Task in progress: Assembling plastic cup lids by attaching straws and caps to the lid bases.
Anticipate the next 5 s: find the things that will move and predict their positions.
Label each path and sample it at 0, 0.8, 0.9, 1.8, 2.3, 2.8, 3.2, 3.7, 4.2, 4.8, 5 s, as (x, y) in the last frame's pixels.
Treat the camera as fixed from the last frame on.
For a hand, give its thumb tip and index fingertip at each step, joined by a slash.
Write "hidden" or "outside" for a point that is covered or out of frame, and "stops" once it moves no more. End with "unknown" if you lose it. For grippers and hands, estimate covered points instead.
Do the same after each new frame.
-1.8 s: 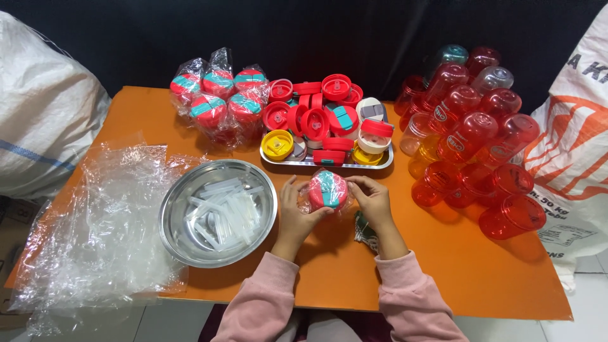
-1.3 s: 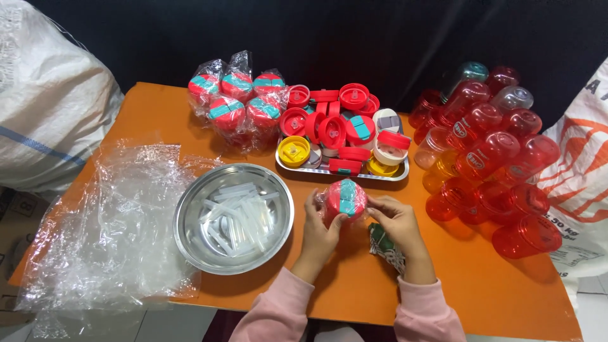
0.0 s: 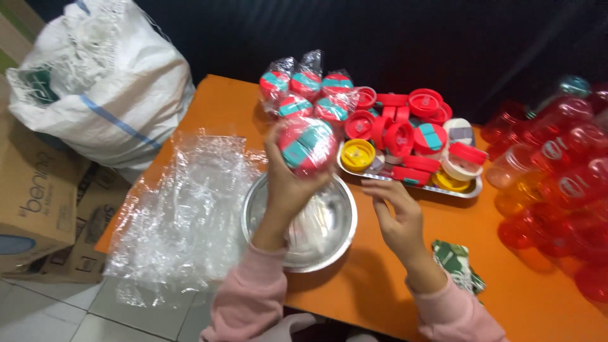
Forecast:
plastic-wrapped red cup with red and teal lid: (306, 147) (259, 116) (259, 116) (260, 113) (253, 106) stops
translucent red cup: (595, 279) (595, 279) (595, 279) (595, 279) (595, 279) (595, 279) (595, 279) (595, 279) (599, 305) (417, 204) (395, 201)
left hand: (338, 175)/(284, 124) (275, 128)/(241, 100) (275, 130)/(246, 102) (277, 135)/(242, 94) (283, 120)/(240, 88) (403, 162)/(398, 122) (526, 254)/(534, 231) (605, 315)/(579, 261) outside/(596, 279) (428, 205)/(418, 190) (385, 187)/(409, 193)
right hand: (375, 195)/(363, 189) (296, 129)/(292, 114) (298, 129)/(293, 114) (299, 132)/(295, 111) (326, 149)/(324, 122) (411, 195)/(414, 178) (552, 262)/(551, 254) outside outside (439, 267)/(450, 245) (421, 265)/(422, 250)

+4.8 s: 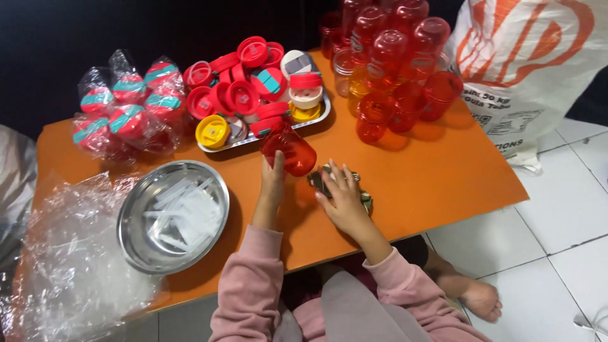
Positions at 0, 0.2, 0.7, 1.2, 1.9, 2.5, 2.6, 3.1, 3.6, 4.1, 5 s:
translucent red cup: (289, 150) (276, 156) (275, 161) (266, 165) (265, 168) (261, 164) (257, 160) (254, 160) (256, 159) (259, 158) (255, 162)
green and white patterned cloth: (342, 185) (338, 192) (273, 164) (263, 162) (260, 168) (266, 156) (259, 167) (260, 168) (256, 173) (256, 166) (255, 161)
left hand: (282, 149)/(279, 138) (248, 152)/(279, 144) (255, 149)/(282, 147) (244, 150)/(276, 141) (236, 149)/(267, 139) (238, 149)/(259, 142) (231, 152)/(254, 145) (229, 153)/(256, 146) (231, 156)/(256, 144) (237, 157)/(260, 147) (227, 160)/(257, 142)
right hand: (317, 195)/(320, 172) (312, 200)/(311, 187) (269, 174)/(260, 164) (266, 166)/(254, 152) (262, 179)/(251, 161) (266, 166)/(262, 142) (262, 177)/(255, 155) (259, 184)/(250, 161) (256, 187)/(242, 169) (259, 175)/(244, 160) (257, 173)/(246, 153)

